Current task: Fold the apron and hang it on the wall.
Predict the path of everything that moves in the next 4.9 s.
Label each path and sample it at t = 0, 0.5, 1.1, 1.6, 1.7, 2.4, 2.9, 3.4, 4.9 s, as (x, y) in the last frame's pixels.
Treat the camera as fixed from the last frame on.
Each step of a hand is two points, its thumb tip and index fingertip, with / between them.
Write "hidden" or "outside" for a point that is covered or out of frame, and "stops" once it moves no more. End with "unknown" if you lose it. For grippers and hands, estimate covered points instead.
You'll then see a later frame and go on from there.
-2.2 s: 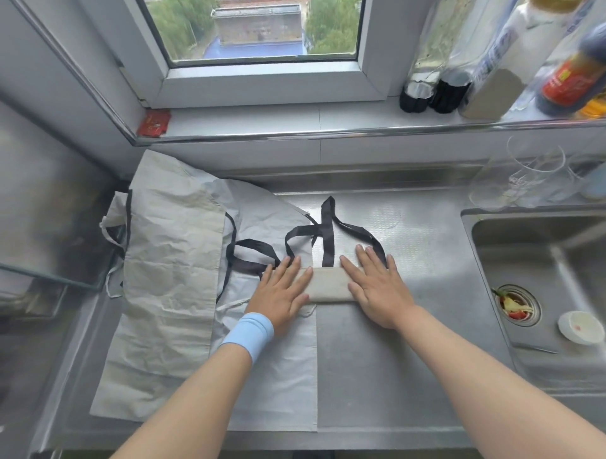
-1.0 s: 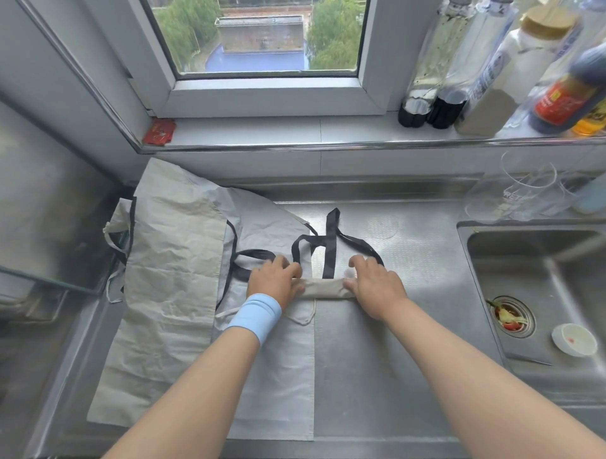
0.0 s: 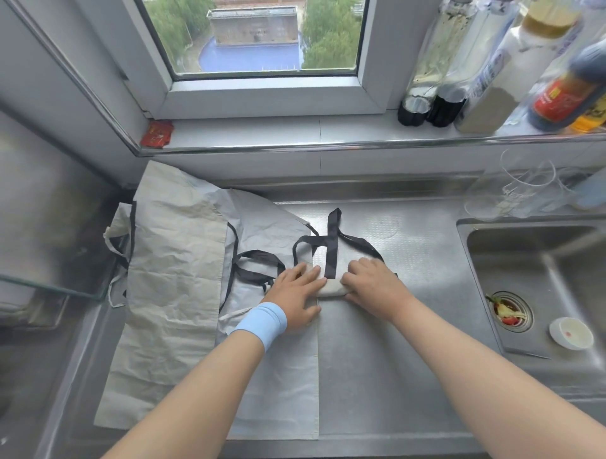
rolled beige apron with black straps: (331, 287) (333, 262) (314, 224) (282, 211) (267, 211) (142, 194) (155, 169) (157, 137) (44, 105)
left hand: (318, 304)/(326, 276) (311, 262)/(321, 257) (310, 253)/(327, 238) (299, 243)/(312, 228) (284, 251)/(294, 234) (144, 208)/(164, 158) (165, 192)/(182, 188) (189, 175)/(190, 165) (106, 137)/(96, 108)
right hand: (352, 301)/(354, 288) (348, 269)/(348, 262) (351, 205)/(330, 178) (311, 181)/(294, 153) (305, 177)/(283, 153) (140, 158)/(137, 166) (188, 162)/(182, 172) (122, 86)/(179, 105) (173, 50)/(111, 59)

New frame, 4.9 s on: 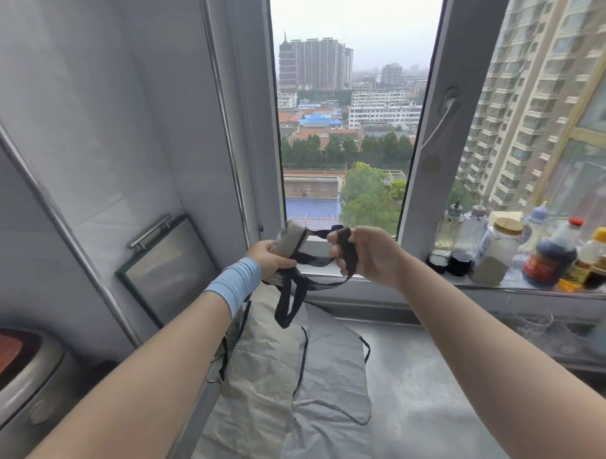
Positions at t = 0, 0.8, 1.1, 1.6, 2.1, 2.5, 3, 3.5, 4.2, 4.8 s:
rolled beige apron with black straps: (289, 252) (310, 274) (352, 316) (372, 404) (370, 413) (373, 412) (372, 413) (375, 414) (366, 361) (340, 351)
left hand: (296, 264)/(291, 252) (320, 282)/(314, 281) (367, 330)/(359, 328) (382, 420)/(370, 406) (373, 425)/(368, 383) (374, 424)/(371, 386) (372, 401)/(375, 389) (382, 411)/(376, 411) (366, 357)/(377, 357) (340, 351)/(352, 347)
right hand: (347, 243)/(331, 245) (383, 300)/(379, 302) (357, 298)/(364, 301) (381, 388)/(380, 363) (397, 421)/(394, 422) (419, 403)/(409, 399) (408, 411)/(406, 422) (413, 412)/(397, 414) (371, 360)/(368, 361) (346, 346)/(349, 348)

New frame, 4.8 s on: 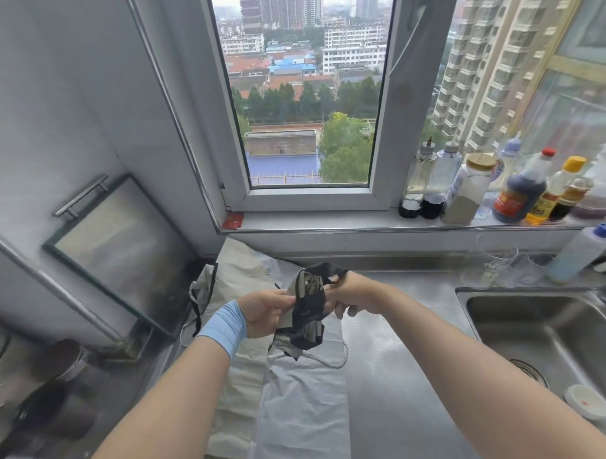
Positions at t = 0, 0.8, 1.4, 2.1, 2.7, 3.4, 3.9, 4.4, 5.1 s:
rolled beige apron with black straps: (306, 306) (333, 338) (337, 356) (343, 349) (341, 350) (347, 346) (347, 345) (358, 348) (302, 297)
left hand: (302, 306)/(319, 301) (333, 331)/(334, 330) (341, 351)/(336, 353) (344, 352)/(334, 342) (334, 352)/(336, 333) (342, 339)/(339, 345) (340, 347)/(346, 330) (344, 353)/(348, 339) (291, 307)/(278, 292)
right hand: (313, 300)/(318, 301) (397, 313)/(397, 315) (342, 346)/(343, 360) (344, 345)/(344, 347) (346, 349)/(338, 353) (355, 350)/(350, 338) (347, 349)/(348, 350) (359, 316)/(357, 323) (299, 256)/(295, 262)

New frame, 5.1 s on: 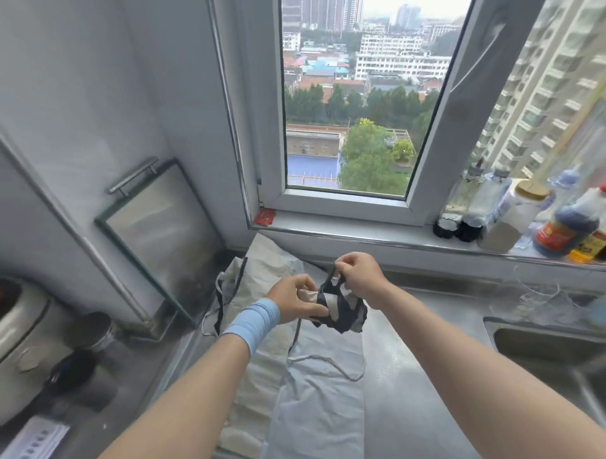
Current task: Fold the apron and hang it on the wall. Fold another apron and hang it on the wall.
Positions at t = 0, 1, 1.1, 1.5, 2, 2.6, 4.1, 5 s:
rolled beige apron with black straps: (337, 306) (219, 110) (209, 81) outside outside outside outside outside
left hand: (325, 314)/(313, 297) (183, 62)/(191, 76) (168, 31)/(177, 46) outside outside outside outside (239, 142)/(245, 139)
right hand: (338, 264)/(334, 270) (208, 61)/(206, 63) (198, 34)/(201, 51) outside outside outside outside (250, 149)/(251, 149)

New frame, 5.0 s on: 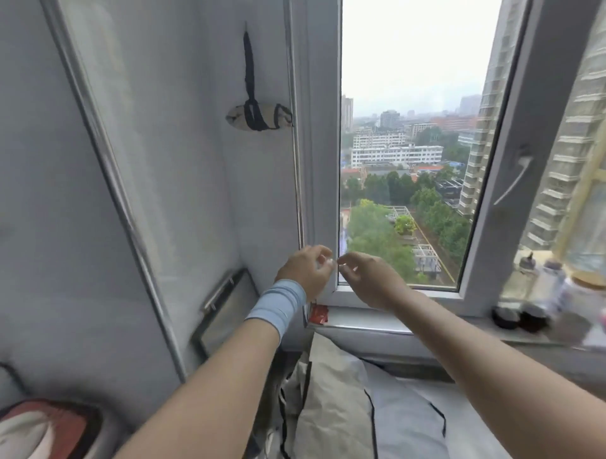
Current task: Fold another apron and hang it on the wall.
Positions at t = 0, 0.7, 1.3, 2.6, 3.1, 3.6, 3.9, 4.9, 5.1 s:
beige and gray apron with thin black ties: (365, 412) (365, 412) (487, 455) (474, 439) (470, 442) outside (475, 455) (456, 420) (452, 451)
left hand: (330, 258)/(331, 254) (348, 385)/(342, 360) (412, 432)/(410, 408) (386, 352)/(375, 360) (399, 344)/(410, 353) (367, 313)/(377, 302) (391, 269)/(399, 275) (380, 317)/(365, 291) (381, 375)/(387, 370)
right hand: (340, 263)/(336, 261) (391, 425)/(387, 400) (474, 433)/(472, 416) (436, 403)/(433, 405) (395, 347)/(396, 365) (412, 358)/(398, 334) (396, 337)/(400, 304) (424, 313)/(413, 302) (420, 380)/(407, 380)

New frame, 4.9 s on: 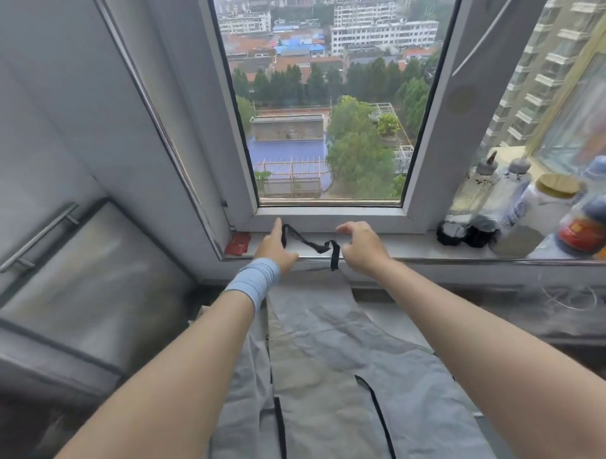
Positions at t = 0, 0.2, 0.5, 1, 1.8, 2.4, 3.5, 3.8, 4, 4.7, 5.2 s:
beige and gray apron with thin black ties: (350, 383) (351, 403) (363, 432) (380, 450) outside (414, 429) (435, 437) (421, 452) (420, 454) (391, 444) outside
left hand: (294, 252)/(279, 220) (294, 316)/(304, 308) (314, 388)/(313, 373) (331, 387)/(331, 337) (408, 388)/(405, 370) (462, 368)/(458, 350) (457, 358)/(456, 371) (436, 414)/(438, 411) (424, 419)/(428, 402) outside outside
right hand: (349, 243)/(339, 229) (339, 317)/(327, 316) (343, 395)/(342, 359) (372, 389)/(369, 365) (473, 390)/(469, 377) (483, 367)/(481, 372) (477, 324)/(479, 328) (453, 363)/(457, 370) (476, 391)/(489, 400) outside/(431, 428) outside

